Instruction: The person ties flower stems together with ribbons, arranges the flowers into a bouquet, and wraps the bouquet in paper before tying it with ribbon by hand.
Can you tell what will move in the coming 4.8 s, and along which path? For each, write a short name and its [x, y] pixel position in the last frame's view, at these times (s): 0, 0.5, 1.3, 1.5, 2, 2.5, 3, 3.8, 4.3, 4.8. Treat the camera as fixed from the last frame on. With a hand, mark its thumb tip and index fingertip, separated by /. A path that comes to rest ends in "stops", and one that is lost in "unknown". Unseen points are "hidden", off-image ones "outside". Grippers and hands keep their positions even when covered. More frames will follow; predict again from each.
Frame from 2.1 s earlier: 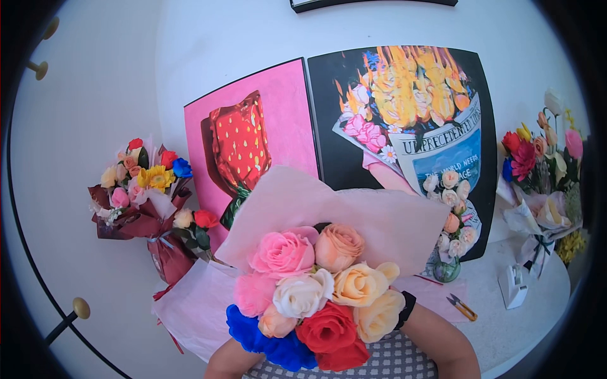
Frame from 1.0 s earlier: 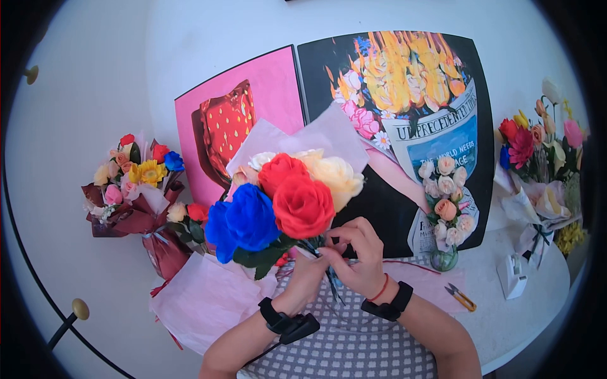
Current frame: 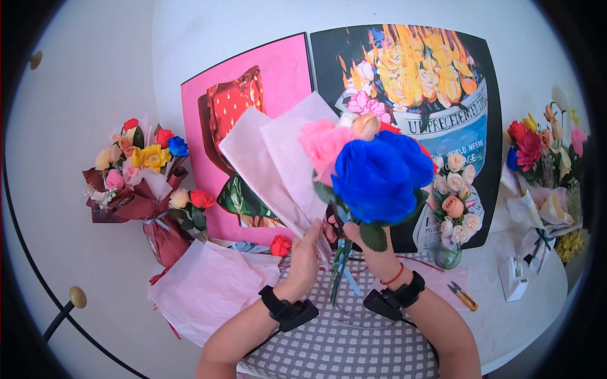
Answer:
bouquet of multicolored roses: [368, 175] [361, 156] [343, 197] [341, 191] [333, 211] [315, 243] [315, 236] [315, 238] [299, 235] [287, 233]
folded pink wrapping paper: [280, 166] [274, 165] [288, 135] [288, 135] [290, 138] [298, 140] [307, 142] [314, 141] [338, 139] [326, 143]
left hand: [316, 221]/[330, 229] [325, 222]/[337, 229] [337, 261]/[337, 254] [349, 256]/[342, 237] [354, 268]/[344, 235] unknown
right hand: [346, 225]/[343, 215] [354, 218]/[360, 195] [326, 262]/[332, 237] [332, 251]/[337, 229] [320, 269]/[326, 243] [299, 240]/[310, 216] [346, 237]/[350, 215] [340, 242]/[341, 224] [351, 236]/[363, 206] [346, 237]/[364, 204]

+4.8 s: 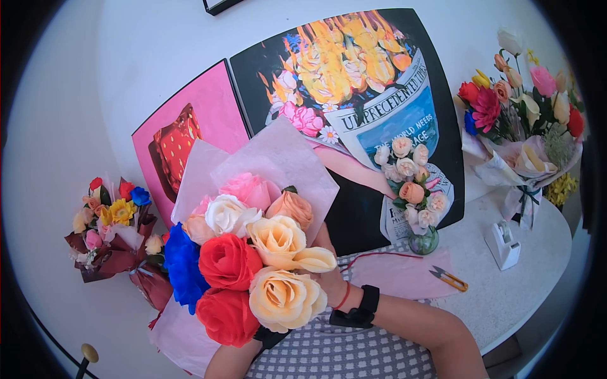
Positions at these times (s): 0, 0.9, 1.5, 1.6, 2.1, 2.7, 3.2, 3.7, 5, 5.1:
bouquet of multicolored roses: [249, 258] [243, 254] [249, 223] [258, 226] [255, 231] [257, 237] [254, 239] [256, 239] [284, 221] [277, 217]
folded pink wrapping paper: [256, 166] [263, 164] [268, 143] [271, 150] [284, 155] [290, 159] [288, 158] [278, 156] [244, 160] [237, 158]
left hand: [290, 279]/[281, 261] [290, 265]/[286, 251] [269, 246]/[282, 228] [273, 247]/[287, 229] [271, 253]/[286, 242] [285, 240]/[298, 235] [293, 237]/[299, 235] [299, 219]/[298, 220] [267, 229]/[266, 229] [266, 227]/[265, 227]
right hand: [284, 258]/[296, 221] [296, 269]/[291, 246] [318, 229]/[311, 221] [318, 230]/[314, 223] [308, 252]/[299, 246] [311, 230]/[312, 221] [302, 235]/[300, 224] [313, 221]/[314, 193] [271, 280]/[251, 261] [272, 281]/[255, 259]

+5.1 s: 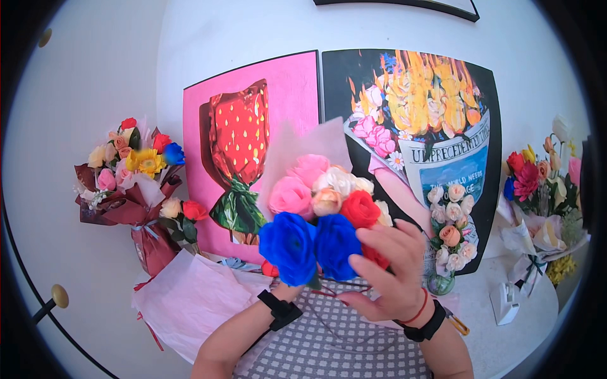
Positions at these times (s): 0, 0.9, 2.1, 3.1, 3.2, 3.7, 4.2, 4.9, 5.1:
bouquet of multicolored roses: [324, 223] [264, 199] [278, 210] [328, 165] [331, 164] [326, 167] [319, 173] [314, 174] [312, 177]
folded pink wrapping paper: [303, 152] [313, 157] [335, 172] [383, 184] [385, 182] [381, 184] [373, 186] [360, 196] [359, 196]
folded pink wrapping paper: hidden [253, 291] [253, 291] [252, 298] [267, 286] [299, 304] [297, 306] [290, 260] [295, 250]
left hand: [311, 229]/[308, 228] [331, 238]/[338, 227] [340, 241]/[343, 229] [263, 311]/[269, 304] [282, 316]/[287, 309] [284, 320]/[285, 294] [276, 304]/[260, 289] [256, 237]/[260, 236] [261, 228]/[265, 224]
right hand: [348, 288]/[348, 263] [328, 268]/[330, 248] [328, 271]/[337, 247] [364, 236]/[372, 228] [365, 234]/[373, 226] [362, 236]/[370, 228] [358, 241]/[367, 229] [344, 250]/[350, 247] [341, 252]/[345, 247]

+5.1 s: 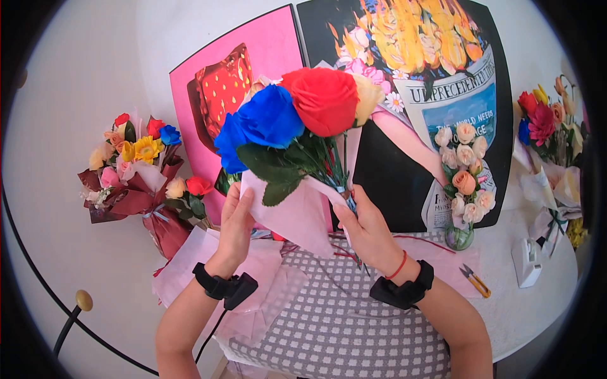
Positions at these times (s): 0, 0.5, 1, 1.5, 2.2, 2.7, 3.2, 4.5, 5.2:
bouquet of multicolored roses: [296, 128] [278, 143] [272, 147] [250, 167] [221, 157] [266, 169] [287, 170] [276, 158] [252, 145]
folded pink wrapping paper: [351, 142] [329, 144] [325, 159] [308, 141] [281, 114] [290, 81] [285, 83] [275, 85] [281, 71]
folded pink wrapping paper: [289, 208] [308, 227] [322, 265] [322, 265] [357, 161] [381, 124] [401, 119] [372, 109] [341, 105]
left hand: [250, 189]/[256, 185] [275, 193]/[281, 185] [310, 216]/[318, 197] [315, 216]/[326, 209] [294, 207]/[296, 214] [334, 212]/[330, 200] [338, 222]/[332, 206] [341, 209]/[336, 197] [328, 191]/[330, 197]
right hand: [338, 206]/[344, 200] [326, 218]/[335, 210] [319, 226]/[327, 223] [323, 238]/[323, 224] [359, 197]/[362, 185] [353, 200]/[361, 165] [347, 205]/[343, 177] [330, 224]/[339, 178] [329, 233]/[336, 194]

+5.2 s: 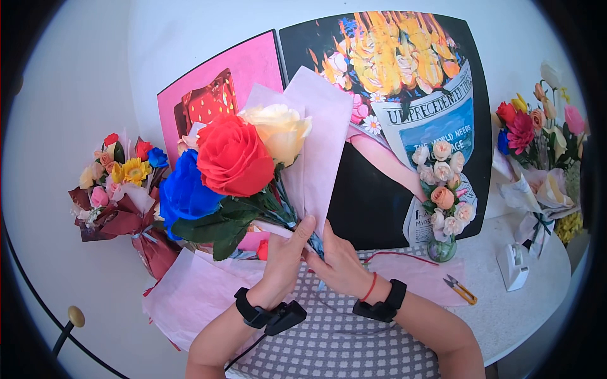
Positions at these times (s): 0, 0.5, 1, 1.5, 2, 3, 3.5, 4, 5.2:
bouquet of multicolored roses: [235, 172] [237, 167] [235, 180] [244, 180] [244, 182] [251, 201] [311, 231] [326, 249] [306, 232]
folded pink wrapping paper: [261, 102] [190, 124] [143, 155] [145, 156] [147, 167] [154, 187] [204, 176] [227, 190] [226, 165]
folded pink wrapping paper: [318, 133] [328, 134] [302, 96] [303, 93] [273, 93] [266, 105] [350, 119] [342, 134] [351, 138]
left hand: [307, 215]/[310, 220] [294, 240]/[298, 217] [286, 255]/[290, 220] [297, 247]/[290, 201] [264, 232]/[260, 224] [297, 248]/[293, 228] [321, 242]/[324, 219] [305, 269]/[306, 250] [317, 270]/[321, 257]
right hand: [310, 253]/[315, 216] [307, 250]/[315, 210] [298, 261]/[311, 215] [299, 264]/[310, 217] [303, 263]/[307, 219] [312, 253]/[315, 214] [421, 127]/[390, 122] [384, 148]/[373, 135] [397, 142]/[396, 147]

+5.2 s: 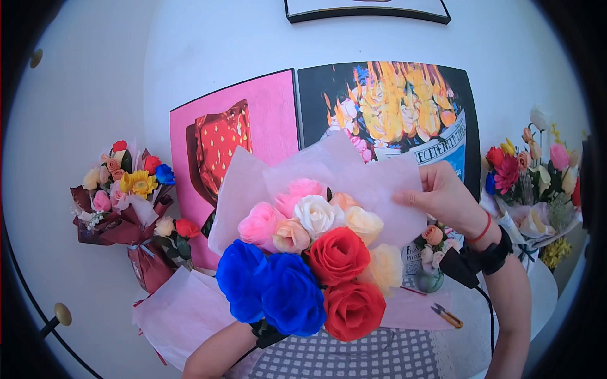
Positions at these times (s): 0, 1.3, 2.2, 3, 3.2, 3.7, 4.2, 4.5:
bouquet of multicolored roses: [311, 261] [402, 266] [334, 220] [308, 221] [317, 230] [332, 267] [332, 258] [316, 261]
folded pink wrapping paper: [242, 194] [365, 218] [279, 161] [239, 170] [241, 175] [229, 217] [235, 215] [220, 212]
folded pink wrapping paper: [360, 182] [376, 153] [393, 173] [360, 152] [354, 153] [338, 167] [333, 168] [328, 164]
left hand: [320, 295]/[323, 284] [322, 268]/[320, 246] [355, 294]/[356, 286] [348, 273]/[346, 264] [348, 274]/[343, 263] [332, 281]/[337, 272] [327, 278]/[341, 274] [302, 291]/[321, 288]
right hand: [400, 189]/[398, 193] [395, 241]/[406, 242] [329, 285]/[328, 269] [364, 262]/[399, 223] [343, 282]/[360, 242] [360, 299]/[364, 272] [353, 295]/[349, 274] [345, 283]/[362, 251]

